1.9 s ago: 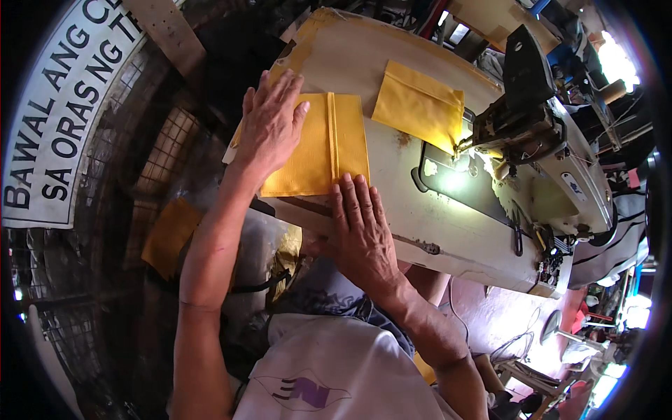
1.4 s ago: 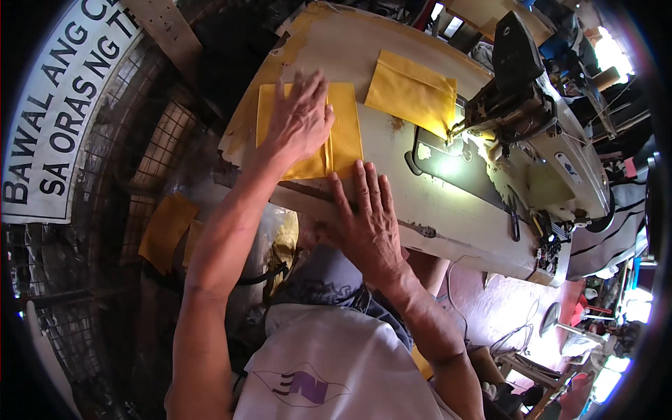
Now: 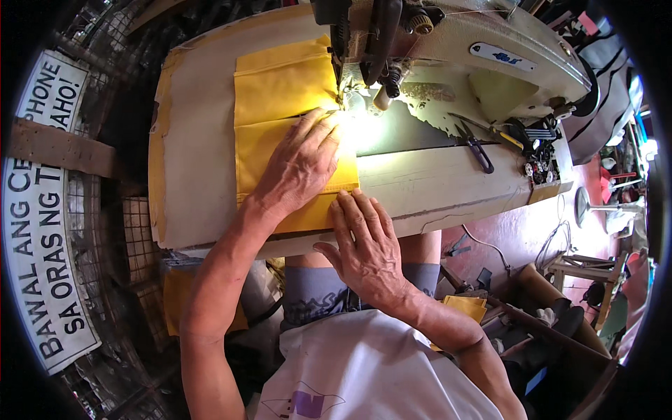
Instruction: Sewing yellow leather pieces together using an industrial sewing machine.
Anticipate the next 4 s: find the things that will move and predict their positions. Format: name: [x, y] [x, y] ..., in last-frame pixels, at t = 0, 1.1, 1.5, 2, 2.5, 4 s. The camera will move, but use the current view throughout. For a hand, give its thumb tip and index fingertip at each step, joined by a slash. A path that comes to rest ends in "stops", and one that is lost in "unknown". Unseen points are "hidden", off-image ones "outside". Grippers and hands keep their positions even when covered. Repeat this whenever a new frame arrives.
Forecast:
yellow leather piece with rounded flap: [296, 173] [298, 158] [296, 146] [293, 131] [290, 114] [285, 85]
left hand: [334, 151]/[338, 132] [338, 161]/[341, 133] [334, 146]/[337, 116] [329, 136]/[331, 105] [333, 143]/[338, 123] [328, 125]/[333, 97]
right hand: [323, 247]/[336, 205] [322, 241]/[339, 192] [326, 228]/[343, 181] [336, 218]/[343, 178] [367, 159]/[355, 137] [513, 152]/[528, 132]

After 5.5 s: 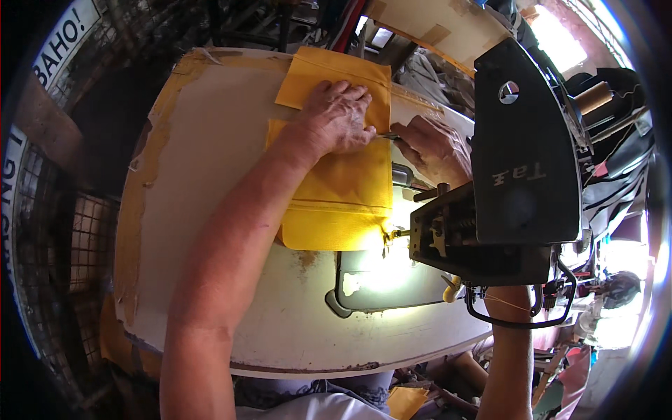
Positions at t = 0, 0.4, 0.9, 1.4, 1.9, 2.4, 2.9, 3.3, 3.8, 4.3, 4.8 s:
yellow leather piece with seam: [336, 89] [217, 95] [234, 355] [228, 366] [220, 360] [219, 355] [223, 369] [307, 348] [344, 369] [358, 367] [366, 358]
dark thread snips: [393, 136] [442, 215] [481, 298] stops
left hand: [373, 130]/[363, 95] [246, 111]/[245, 103] [236, 298]/[229, 269] [180, 262]/[192, 223] [201, 325]/[158, 258] [205, 278]/[205, 251] [214, 267]/[237, 236] [296, 296]/[280, 268] [345, 302]/[357, 270] [362, 300]/[374, 272] [366, 294]/[375, 262]
right hand: [401, 145]/[395, 130] [461, 273]/[466, 255] [437, 303]/[445, 285] [243, 314]/[248, 256] [247, 307]/[250, 251] [248, 309]/[249, 253] [251, 312]/[242, 261] [358, 364]/[360, 355] [354, 375]/[355, 361] [358, 373]/[361, 361] [359, 368]/[367, 356]

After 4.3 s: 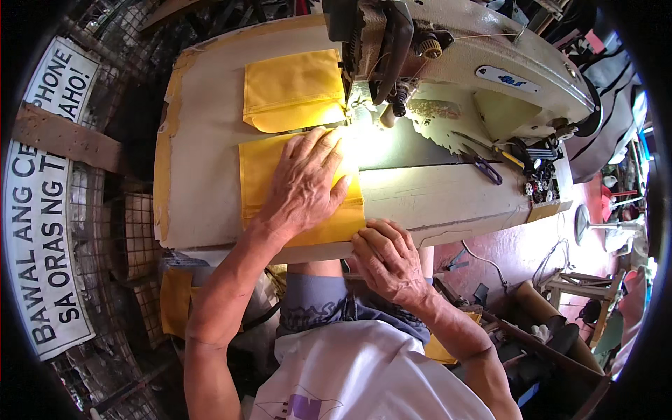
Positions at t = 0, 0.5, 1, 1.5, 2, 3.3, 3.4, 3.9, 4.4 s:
yellow leather piece with seam: [301, 189] [305, 185] [304, 182] [304, 173] [302, 172] [297, 138] [299, 138] [298, 132] [295, 120]
left hand: [345, 174]/[344, 143] [348, 169]/[346, 137] [347, 169]/[344, 134] [345, 162]/[343, 127] [335, 198]/[346, 180] [337, 172]/[347, 144] [337, 172]/[347, 144] [333, 162]/[342, 136] [334, 158]/[342, 139]
right hand: [365, 260]/[357, 238] [364, 254]/[361, 231] [362, 253]/[361, 231] [363, 244]/[365, 217] [365, 226]/[365, 206] [368, 186]/[365, 156] [367, 181]/[363, 153] [366, 167]/[363, 142] [364, 180]/[360, 157]

